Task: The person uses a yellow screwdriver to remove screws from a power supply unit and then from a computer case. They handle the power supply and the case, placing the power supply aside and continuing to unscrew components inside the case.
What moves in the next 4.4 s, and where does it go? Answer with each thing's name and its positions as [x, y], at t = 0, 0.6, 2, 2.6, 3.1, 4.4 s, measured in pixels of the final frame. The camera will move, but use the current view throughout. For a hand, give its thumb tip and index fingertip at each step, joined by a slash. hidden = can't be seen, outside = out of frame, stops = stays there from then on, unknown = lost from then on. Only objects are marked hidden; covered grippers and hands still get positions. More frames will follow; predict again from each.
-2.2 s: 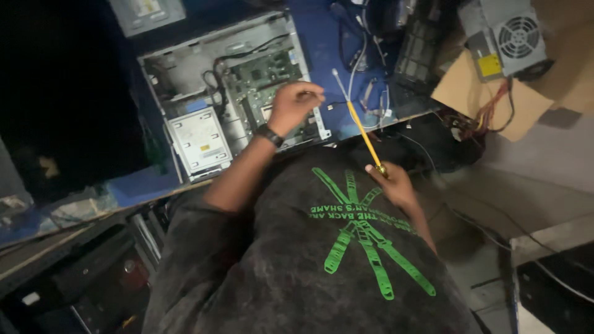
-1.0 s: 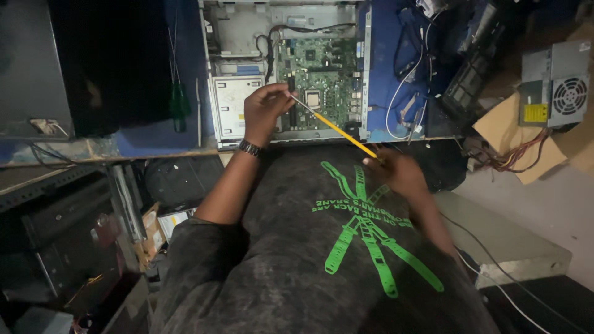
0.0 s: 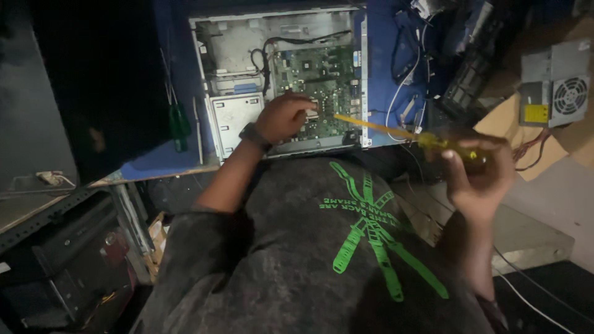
yellow screwdriver: [408, 135] [395, 86] [398, 76] [395, 74] hidden hidden
left hand: [307, 111]/[318, 106] [349, 81]/[367, 72] [367, 73]/[375, 63] [395, 82]/[403, 58] [398, 79]/[410, 56] [391, 89]/[390, 65]
right hand: [447, 151]/[462, 142] [398, 95]/[411, 80] [377, 64]/[410, 72] [389, 78]/[415, 83] [388, 79]/[406, 77] [364, 67]/[372, 57]

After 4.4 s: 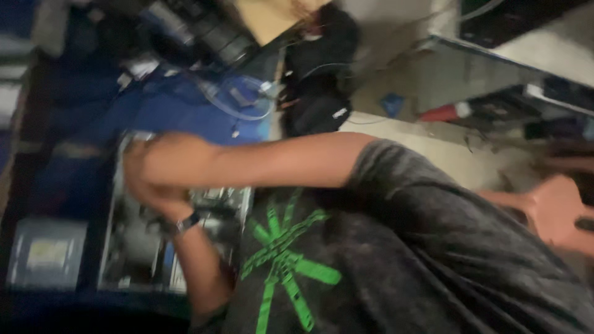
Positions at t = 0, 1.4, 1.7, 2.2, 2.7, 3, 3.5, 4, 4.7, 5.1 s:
yellow screwdriver: hidden [262, 279] [233, 266] [221, 251] [214, 261] stops
black CPU cooler fan: hidden outside [179, 129] [209, 195] [204, 208] [204, 209] [205, 209] [205, 211] [209, 205] [208, 203]
left hand: [178, 135]/[156, 131] [259, 262]/[250, 274] [235, 255]/[229, 260] [225, 247]/[223, 252] [219, 256]/[220, 256] [220, 257]/[220, 256] [218, 258]/[221, 260] stops
right hand: [138, 170]/[129, 160] [125, 33]/outside [207, 137]/[143, 111] [230, 196]/[173, 206] [224, 208]/[170, 226] [224, 205]/[171, 225] [226, 206]/[173, 227] [226, 209]/[173, 226] [229, 199]/[179, 216] [227, 198]/[180, 215]

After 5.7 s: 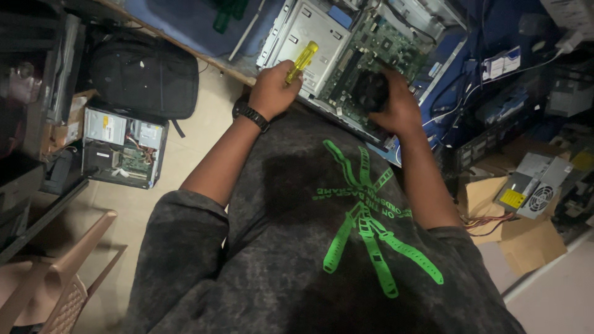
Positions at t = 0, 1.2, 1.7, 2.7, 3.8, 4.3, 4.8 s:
yellow screwdriver: [301, 64] [300, 60] [300, 60] [299, 60] [503, 145] [469, 146] [459, 143]
left hand: [305, 72]/[297, 71] [303, 71]/[296, 68] [302, 71]/[297, 68] [301, 70]/[295, 67] [477, 147]/[490, 133] [450, 145]/[458, 136] [440, 143]/[450, 132]
right hand: [363, 111]/[377, 56] [362, 109]/[375, 55] [362, 110]/[374, 55] [356, 104]/[365, 46] [492, 146]/[531, 130] [465, 150]/[496, 134] [453, 147]/[482, 131]

